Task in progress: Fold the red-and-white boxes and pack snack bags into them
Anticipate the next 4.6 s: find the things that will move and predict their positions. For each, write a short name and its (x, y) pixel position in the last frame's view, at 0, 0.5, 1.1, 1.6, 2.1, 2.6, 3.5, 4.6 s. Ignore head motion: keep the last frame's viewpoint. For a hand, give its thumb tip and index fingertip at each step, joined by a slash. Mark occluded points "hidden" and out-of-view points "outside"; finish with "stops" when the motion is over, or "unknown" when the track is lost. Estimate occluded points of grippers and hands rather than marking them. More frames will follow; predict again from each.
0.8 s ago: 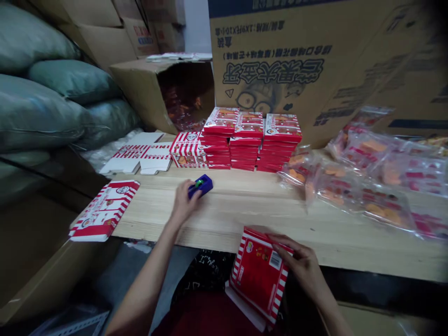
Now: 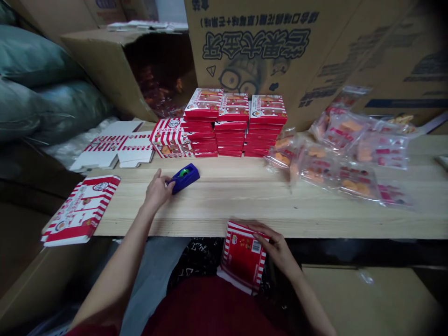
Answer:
red-and-white striped snack box: (243, 255) (241, 244) (230, 265) (230, 264) (230, 266) (233, 264) (231, 261) (228, 260)
left hand: (180, 184)/(176, 182) (176, 183)/(169, 174) (223, 224)/(225, 215) (217, 225)/(221, 222) (220, 231)/(222, 223) (230, 244)/(230, 221) (228, 243)/(227, 216) (221, 236)/(221, 232)
right hand: (255, 233)/(247, 227) (259, 217)/(254, 211) (245, 228)/(239, 222) (244, 231)/(240, 224) (242, 232)/(237, 227) (243, 233)/(239, 232) (242, 234)/(228, 226) (244, 239)/(234, 231)

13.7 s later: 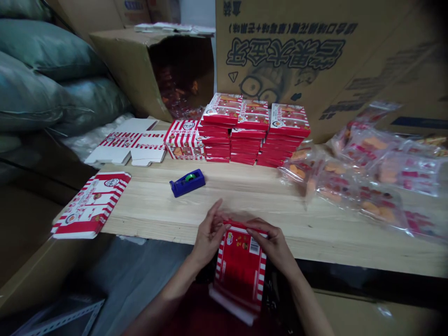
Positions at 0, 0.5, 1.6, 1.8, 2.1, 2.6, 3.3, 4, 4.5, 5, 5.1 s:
red-and-white striped snack box: (242, 265) (275, 230) (268, 227) (269, 247) (262, 250) (245, 210) (245, 210) (253, 206) (258, 202) (266, 201) (266, 201)
clear bag of orange and red snacks: (333, 182) (333, 182) (333, 182) (333, 182) (333, 182) (333, 182) (333, 182) (333, 182) (357, 187) (285, 237) (258, 248)
left hand: (228, 224)/(221, 200) (253, 232)/(264, 229) (249, 207)/(241, 192) (249, 208)/(251, 191) (245, 209)/(247, 205) (233, 214)/(232, 199) (226, 201)/(226, 192) (219, 214)/(224, 202) (231, 212)/(236, 198) (260, 226)/(252, 207) (241, 242)/(239, 230)
right hand: (249, 231)/(243, 227) (274, 229)/(264, 219) (275, 214)/(266, 204) (280, 213)/(272, 205) (265, 213)/(260, 209) (261, 199)/(259, 193) (265, 201)/(263, 197) (353, 202)/(364, 195) (370, 197)/(369, 194) (312, 244)/(304, 236) (284, 249)/(274, 237)

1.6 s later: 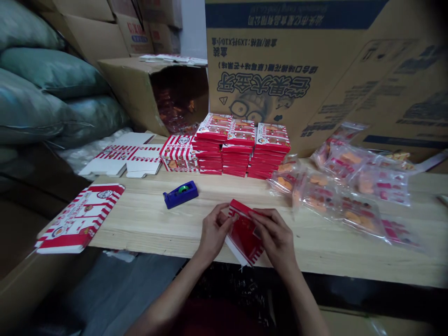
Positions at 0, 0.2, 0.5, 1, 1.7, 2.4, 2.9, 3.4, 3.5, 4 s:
red-and-white striped snack box: (246, 233) (244, 249) (243, 256) (233, 221) (234, 220) (240, 216) (243, 212) (246, 210) (246, 210) (224, 219)
clear bag of orange and red snacks: (317, 194) (317, 194) (317, 194) (317, 194) (317, 194) (317, 194) (331, 199) (265, 247) (242, 259) (163, 221)
left hand: (236, 217)/(230, 203) (235, 217)/(236, 202) (233, 220)/(235, 216) (224, 225)/(223, 210) (217, 213)/(217, 203) (210, 225)/(214, 213) (220, 223)/(225, 209) (245, 235)/(240, 217) (228, 252)/(228, 241) (152, 231)/(146, 225)
right hand: (258, 223)/(249, 214) (262, 222)/(254, 214) (251, 223)/(247, 219) (250, 210)/(248, 205) (254, 212)/(252, 208) (331, 211)/(340, 204) (345, 206)/(345, 204) (294, 251)/(288, 244) (269, 257)/(260, 247) (230, 245)/(213, 206)

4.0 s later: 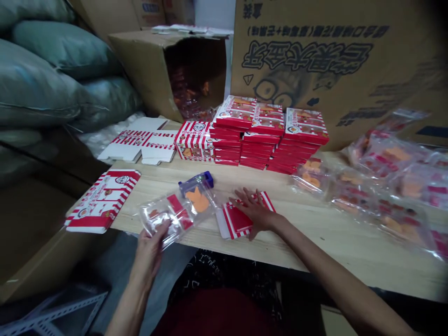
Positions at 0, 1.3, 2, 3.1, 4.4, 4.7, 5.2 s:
red-and-white striped snack box: (246, 215) (248, 216) (246, 219) (302, 247) (309, 272) (274, 313) (270, 298)
clear bag of orange and red snacks: (179, 209) (199, 221) (211, 215) (266, 220) (266, 234) (250, 257) hidden
left hand: (170, 220)/(164, 213) (186, 216)/(190, 209) (209, 214)/(203, 202) (267, 227)/(271, 216) (258, 225)/(266, 222) (246, 254)/(251, 239) (243, 247)/(251, 242)
right hand: (247, 239)/(230, 198) (248, 238)/(235, 203) (238, 239)/(231, 203) (301, 225)/(288, 215) (310, 237)/(292, 224) (281, 262)/(273, 251) (277, 261)/(268, 255)

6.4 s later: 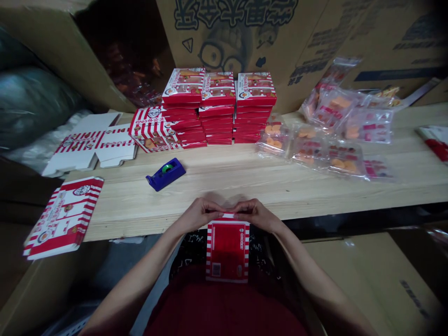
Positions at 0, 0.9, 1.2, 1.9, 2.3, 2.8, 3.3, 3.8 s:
red-and-white striped snack box: (227, 248) (225, 252) (225, 233) (236, 229) (229, 241) (226, 245) (220, 229) (227, 196)
blue tape dispenser: (166, 175) (166, 175) (166, 175) (166, 176) (167, 175) (168, 178) (165, 178) (153, 179)
left hand: (225, 215)/(229, 213) (215, 231)/(225, 218) (221, 201)/(221, 196) (155, 180)/(138, 167) (164, 184)/(158, 182) (158, 177)/(158, 180) (151, 190)/(148, 199) (224, 189)/(216, 173)
right hand: (234, 219)/(230, 214) (238, 231)/(227, 217) (235, 204)/(233, 198) (244, 192)/(239, 188) (239, 208)/(235, 197) (236, 212)/(231, 202) (237, 200)/(233, 192) (240, 198)/(230, 189)

